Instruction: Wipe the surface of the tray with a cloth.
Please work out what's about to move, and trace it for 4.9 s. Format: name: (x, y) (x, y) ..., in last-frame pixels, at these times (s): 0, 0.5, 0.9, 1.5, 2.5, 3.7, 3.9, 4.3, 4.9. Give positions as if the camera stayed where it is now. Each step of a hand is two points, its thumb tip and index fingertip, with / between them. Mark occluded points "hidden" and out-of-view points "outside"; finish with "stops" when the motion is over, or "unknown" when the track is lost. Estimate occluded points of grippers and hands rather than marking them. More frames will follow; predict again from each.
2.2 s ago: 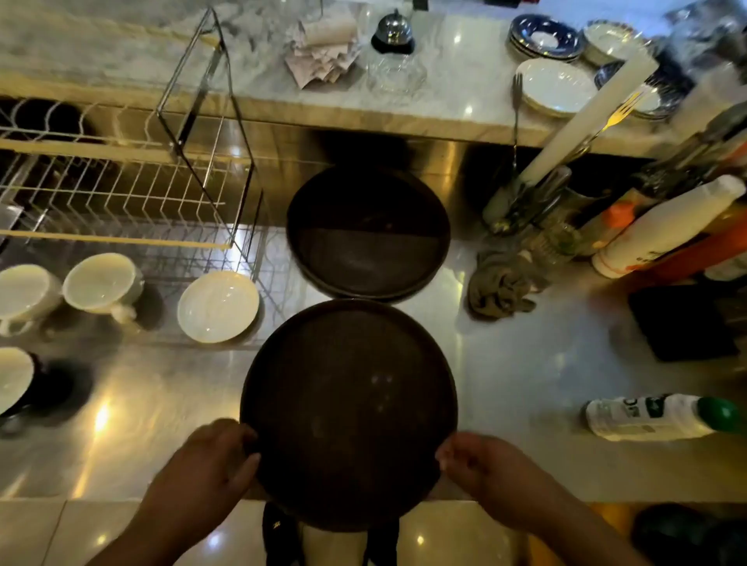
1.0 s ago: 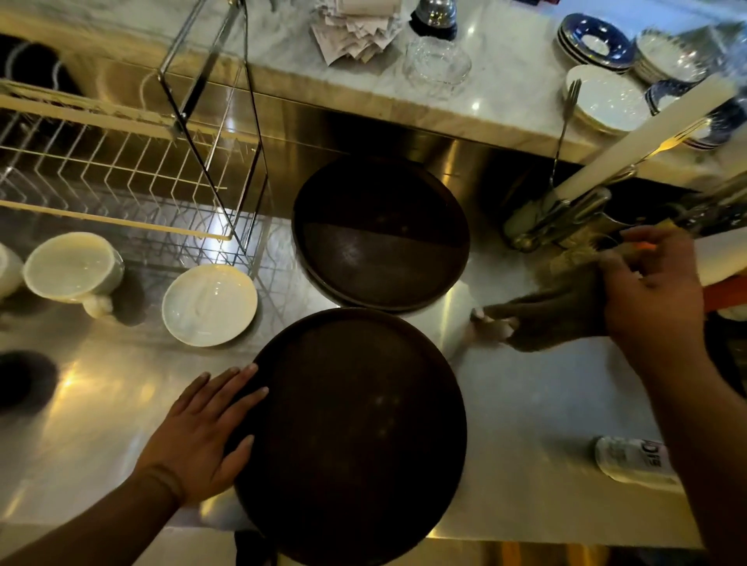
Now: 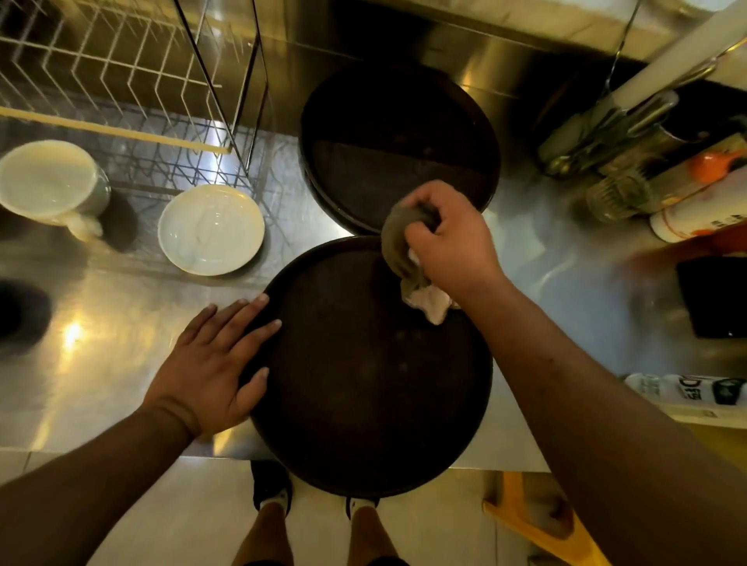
grey-green cloth: (414, 257) (316, 267) (296, 286) (349, 258) (301, 369) (429, 429) (409, 386) (285, 368) (451, 403)
right hand: (413, 223)/(407, 204) (303, 287)/(314, 250) (308, 318)/(302, 282) (334, 302)/(335, 266) (317, 395)/(308, 368) (445, 456)/(431, 453) (411, 374)/(402, 343) (294, 409)/(283, 381) (461, 384)/(443, 374)

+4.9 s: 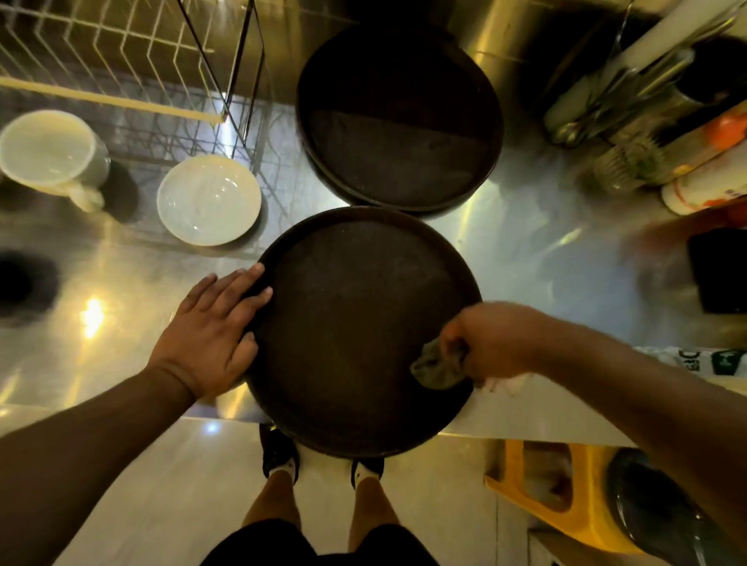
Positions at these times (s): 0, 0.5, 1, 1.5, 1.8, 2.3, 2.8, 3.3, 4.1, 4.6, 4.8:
grey-green cloth: (440, 364) (365, 232) (370, 387) (342, 213) (258, 271) (315, 413) (453, 366) (498, 263) (444, 77) (388, 139) (433, 173)
left hand: (254, 336)/(263, 293) (250, 336)/(259, 293) (249, 338)/(260, 293) (241, 316)/(238, 273) (241, 316)/(240, 277) (238, 316)/(235, 275) (240, 319)/(239, 277) (335, 250)/(321, 205) (349, 170)/(343, 137) stops
right hand: (454, 350)/(436, 340) (383, 255)/(373, 240) (377, 428)/(371, 411) (344, 233)/(353, 204) (253, 309)/(254, 295) (335, 442)/(322, 432) (464, 387)/(456, 369) (512, 265)/(504, 243) (450, 82)/(454, 61) (402, 166)/(391, 158) (449, 188)/(438, 185)

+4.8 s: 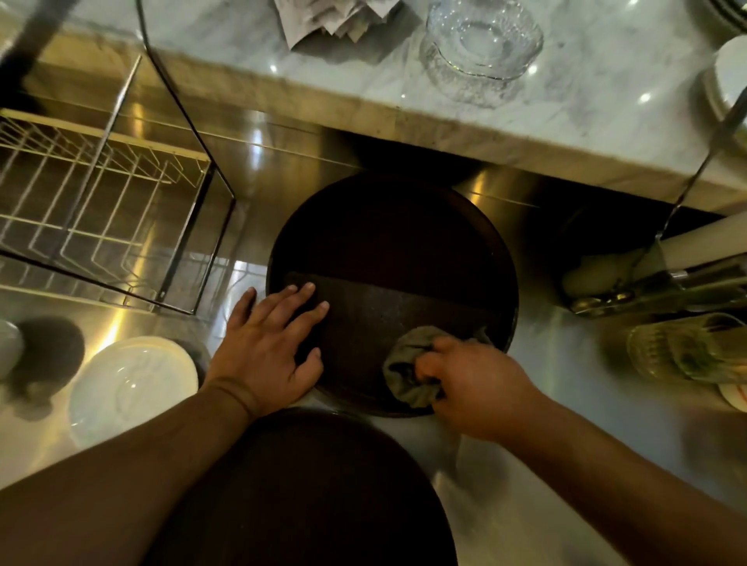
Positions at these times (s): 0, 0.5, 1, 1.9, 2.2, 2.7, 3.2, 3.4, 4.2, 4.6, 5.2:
grey-green cloth: (418, 364) (425, 220) (369, 368) (318, 282) (386, 367) (376, 197) (351, 332) (411, 367) (357, 336) (417, 354) (436, 208)
left hand: (314, 351)/(316, 306) (315, 349)/(316, 303) (314, 350)/(316, 306) (288, 331)/(280, 289) (290, 329)/(282, 281) stops
right hand: (436, 390)/(422, 380) (444, 245)/(438, 219) (374, 405)/(368, 389) (330, 326)/(314, 313) (414, 410)/(396, 404) (374, 226)/(373, 197) (373, 382)/(357, 372) (428, 408)/(407, 398) (389, 388)/(376, 381) (434, 338)/(420, 334) (457, 243)/(455, 225)

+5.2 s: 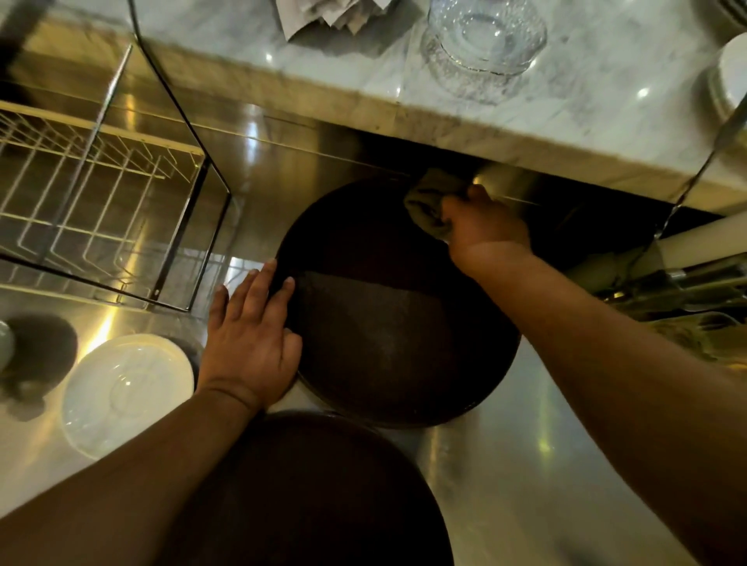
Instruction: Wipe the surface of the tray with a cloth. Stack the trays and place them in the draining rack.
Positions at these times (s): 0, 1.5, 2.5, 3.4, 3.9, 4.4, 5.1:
round dark brown tray: (397, 301) (397, 301) (395, 397) outside outside outside outside
grey-green cloth: (434, 204) (587, 345) (569, 384) stops
left hand: (291, 327)/(283, 279) (277, 308)/(257, 277) (236, 428)/(219, 391) outside outside outside outside
right hand: (455, 241)/(454, 222) (531, 362)/(555, 341) (538, 475)/(552, 443) outside outside outside outside

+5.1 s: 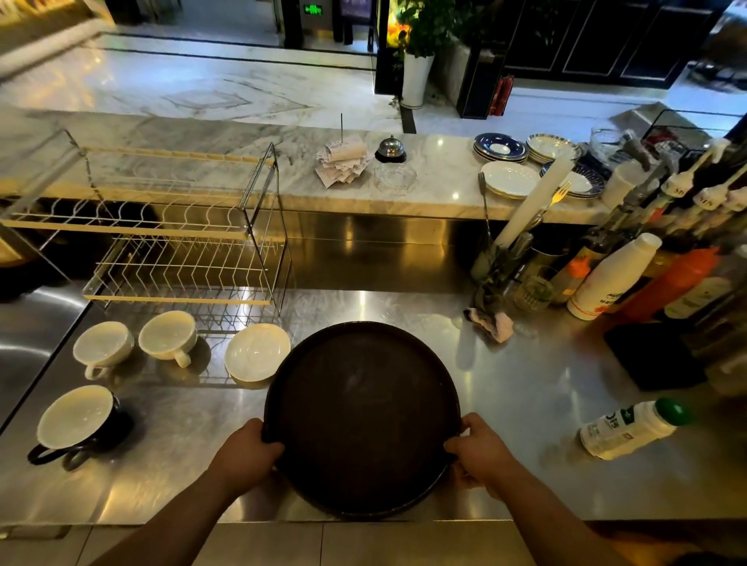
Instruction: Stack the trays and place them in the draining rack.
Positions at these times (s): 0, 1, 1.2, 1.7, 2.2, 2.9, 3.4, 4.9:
round dark brown tray: (362, 419) (390, 326) (372, 313) (244, 290) (105, 275) (123, 199) (120, 187) (116, 194)
left hand: (280, 446)/(272, 444) (277, 354)/(267, 353) (243, 347)/(238, 347) (46, 332)/(46, 336) outside outside outside (20, 217)/(21, 221)
right hand: (453, 447)/(455, 433) (503, 348)/(503, 330) (490, 332)/(492, 314) (377, 307)/(379, 296) (237, 287)/(243, 272) (224, 199)/(234, 193) (210, 199)/(219, 194) (169, 225)/(175, 237)

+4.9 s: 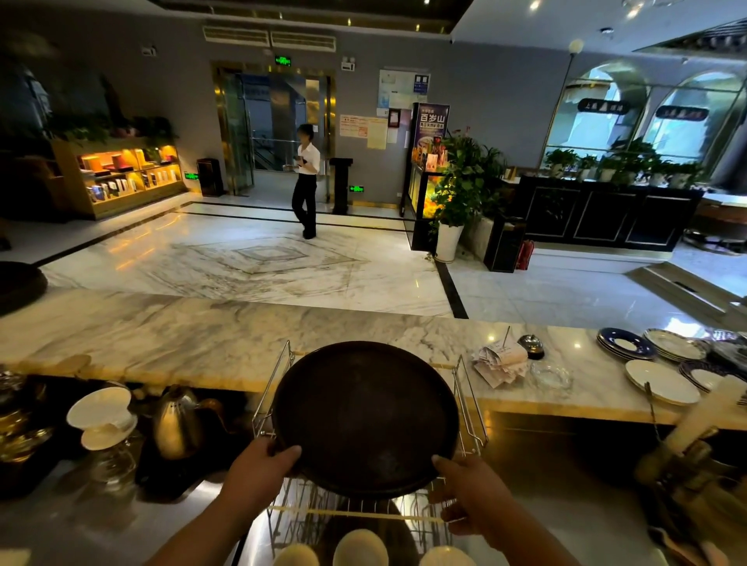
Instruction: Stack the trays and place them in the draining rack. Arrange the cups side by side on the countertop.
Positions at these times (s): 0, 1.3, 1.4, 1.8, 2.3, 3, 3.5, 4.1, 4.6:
small white cup: (296, 557) (296, 557) (296, 557) outside (315, 547) outside outside (520, 540) (496, 483)
cream white cup: (361, 551) (361, 551) (361, 551) (360, 564) (375, 554) outside outside (596, 560) (565, 494)
left hand: (296, 447)/(290, 448) outside outside outside outside outside outside (522, 553)/(529, 563) (504, 496)/(512, 502)
right hand: (437, 462)/(437, 473) outside outside outside outside outside outside outside (590, 512)/(584, 523)

